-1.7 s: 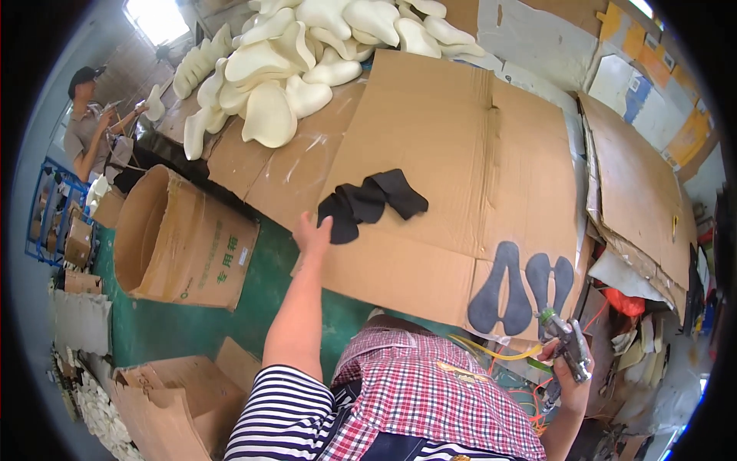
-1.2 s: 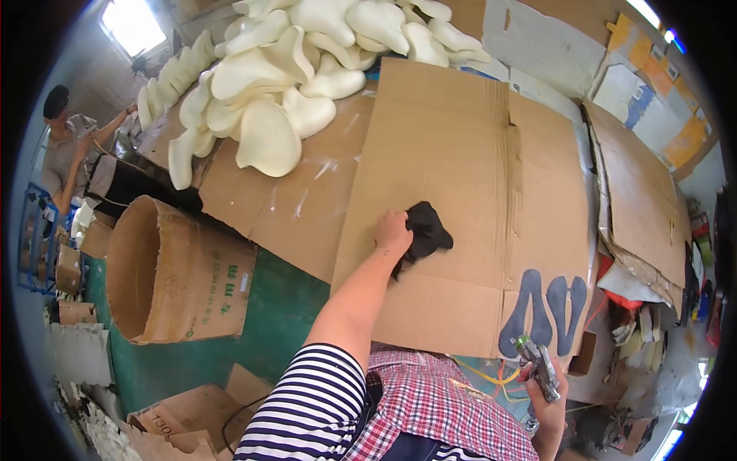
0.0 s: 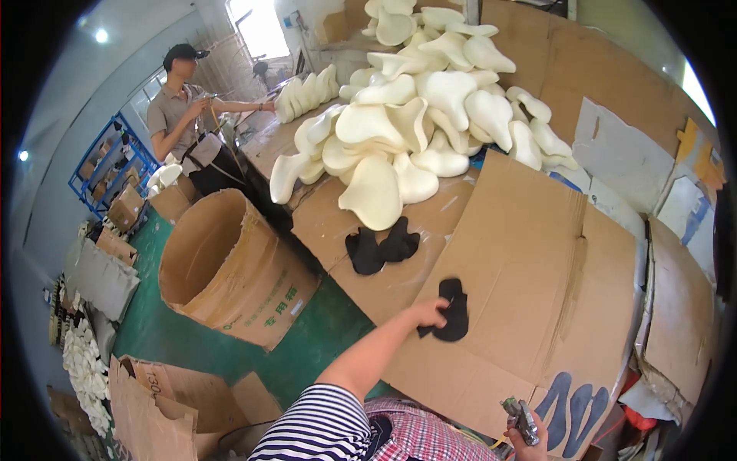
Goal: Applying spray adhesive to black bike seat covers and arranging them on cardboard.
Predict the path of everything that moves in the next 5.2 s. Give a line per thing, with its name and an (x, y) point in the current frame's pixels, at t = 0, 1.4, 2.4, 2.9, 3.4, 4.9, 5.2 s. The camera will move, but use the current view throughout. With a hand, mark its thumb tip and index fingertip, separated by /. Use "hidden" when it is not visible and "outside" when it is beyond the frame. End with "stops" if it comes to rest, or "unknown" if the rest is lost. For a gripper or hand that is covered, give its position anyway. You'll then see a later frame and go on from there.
metal spray gun: (522, 421) outside outside outside outside outside outside
black bike seat cover: (450, 310) (475, 363) (461, 376) (528, 317) (507, 373) (509, 387) (509, 388)
left hand: (449, 324)/(455, 303) (473, 352)/(464, 328) (465, 325)/(461, 316) (524, 296)/(520, 291) (481, 391)/(475, 375) (506, 387)/(512, 365) (506, 387)/(512, 365)
right hand: (511, 433)/(521, 414) outside outside outside outside outside outside

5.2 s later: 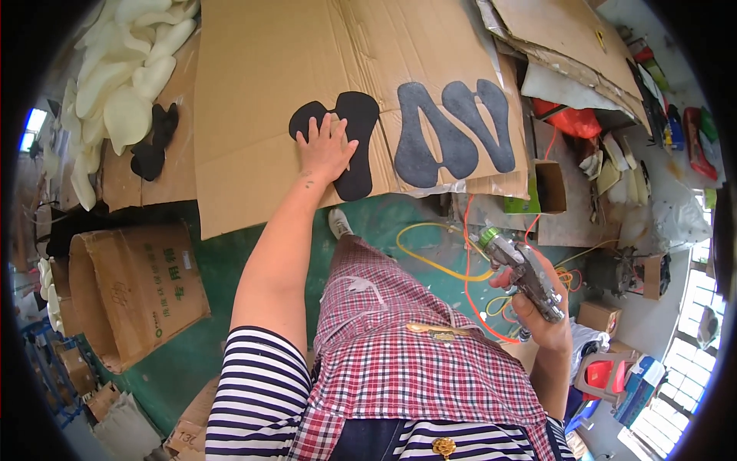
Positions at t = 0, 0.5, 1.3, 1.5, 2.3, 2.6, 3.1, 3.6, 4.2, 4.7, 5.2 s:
metal spray gun: (524, 274) (518, 273) (539, 272) (561, 269) (567, 265) (551, 233) (345, 184) (307, 270) (288, 305) (293, 281) (291, 278)
left hand: (353, 143)/(340, 120) (373, 174)/(363, 147) unknown
right hand: (515, 301)/(519, 250) (503, 304)/(511, 247) (524, 305)/(528, 252) (551, 294)/(556, 249) (553, 289)/(557, 246) (507, 234)/(500, 197) (353, 205)/(342, 194) (318, 273)/(315, 271) (298, 315)/(303, 312) (301, 290)/(300, 288) (302, 290)/(289, 284)

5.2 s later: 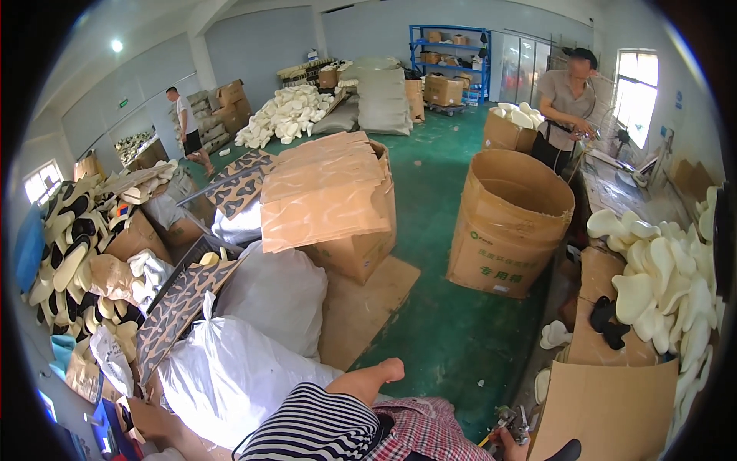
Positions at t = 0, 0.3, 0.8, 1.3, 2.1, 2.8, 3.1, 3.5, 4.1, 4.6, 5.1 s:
metal spray gun: (514, 424) (512, 421) (511, 437) outside outside hidden hidden hidden hidden hidden hidden
left hand: (392, 376)/(390, 380) (392, 375)/(391, 377) (401, 377)/(398, 382) (440, 385)/(440, 388) outside outside outside outside outside outside outside
right hand: (503, 428)/(507, 419) (500, 427)/(508, 412) (498, 441)/(508, 430) outside outside outside outside unknown

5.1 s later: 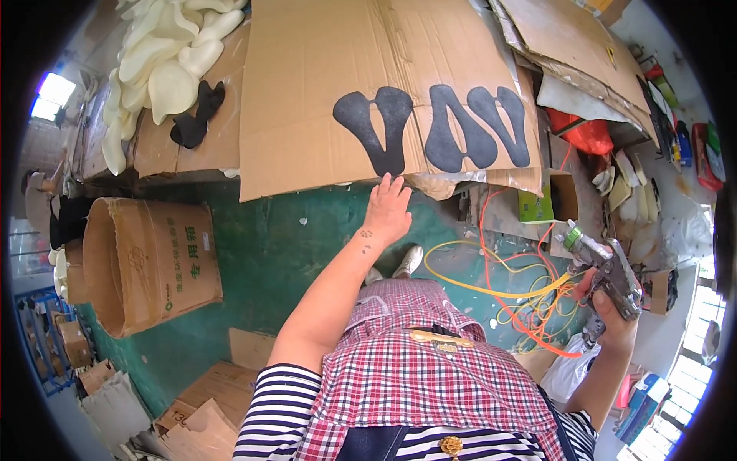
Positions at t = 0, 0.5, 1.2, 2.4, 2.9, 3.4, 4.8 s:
metal spray gun: (606, 270) (595, 270) (587, 281) (595, 240) (579, 261) (581, 231) (584, 309)
left hand: (407, 215)/(407, 190) (350, 259)/(346, 245) (319, 275)/(316, 273) (328, 270)/(325, 271) (324, 277)/(322, 277) stops
right hand: (599, 294)/(599, 249) (583, 298)/(585, 251) (578, 314)/(580, 262) (587, 270)/(589, 227) (567, 291)/(565, 239) (569, 259)/(566, 213) (570, 337)/(576, 285)

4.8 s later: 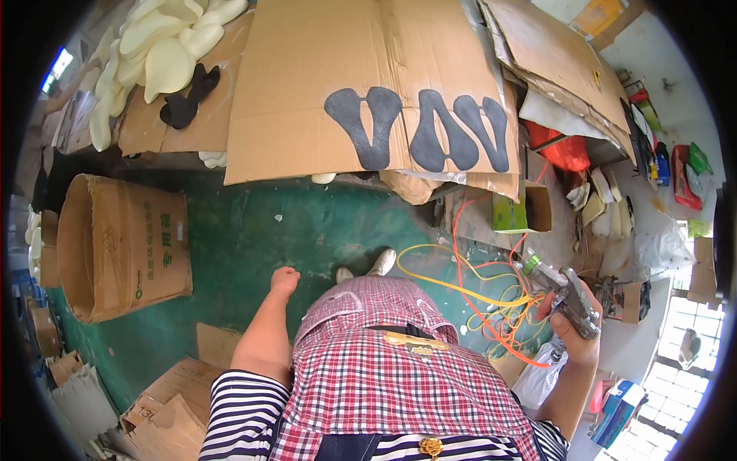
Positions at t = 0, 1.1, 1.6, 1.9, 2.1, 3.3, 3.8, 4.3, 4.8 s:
metal spray gun: (565, 294) (577, 250) (561, 193) (431, 141) (373, 129) (266, 138) (339, 185) (346, 200) (348, 194)
black bike seat cover: hidden hidden hidden hidden hidden (178, 156) (223, 154) (308, 203) (313, 195)
left hand: (298, 275)/(295, 275) (297, 259)/(297, 260) (243, 225)/(243, 221) (181, 156)/(182, 155) (169, 138)/(168, 139) (170, 159)/(174, 149) (238, 166)/(244, 167) (320, 226)/(309, 225) (319, 218)/(305, 226)
right hand: (553, 320)/(556, 273) (570, 274)/(568, 238) (559, 210)/(549, 200) (432, 151)/(427, 154) (364, 138)/(378, 132) (265, 156)/(260, 138) (339, 206)/(330, 180) (344, 221)/(331, 196) (346, 217)/(334, 191)

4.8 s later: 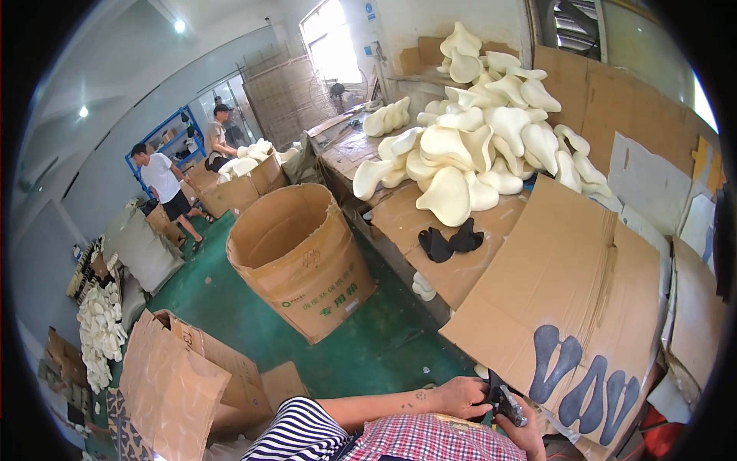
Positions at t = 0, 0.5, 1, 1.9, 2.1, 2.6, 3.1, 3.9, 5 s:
metal spray gun: (509, 406) (512, 409) (517, 405) (531, 424) (527, 409) (518, 351) (487, 335) (492, 358) (497, 372)
black bike seat cover: (492, 392) (503, 388) (502, 344) (492, 335) (490, 335) (480, 315) (438, 340) (439, 332) (478, 338)
left hand: (486, 409)/(472, 406) (489, 408)/(476, 403) (499, 333)/(492, 339) (486, 310)/(485, 298) (482, 309)/(487, 303) (471, 305)/(485, 297) (418, 332)/(440, 324) (415, 312)/(419, 313) (465, 331)/(470, 332)
right hand: (496, 419)/(503, 397) (499, 419)/(506, 398) (507, 420)/(512, 401) (517, 432)/(532, 413) (514, 418)/(528, 397) (515, 374)/(513, 340) (502, 350)/(495, 336) (498, 373)/(492, 342) (502, 389)/(491, 363)

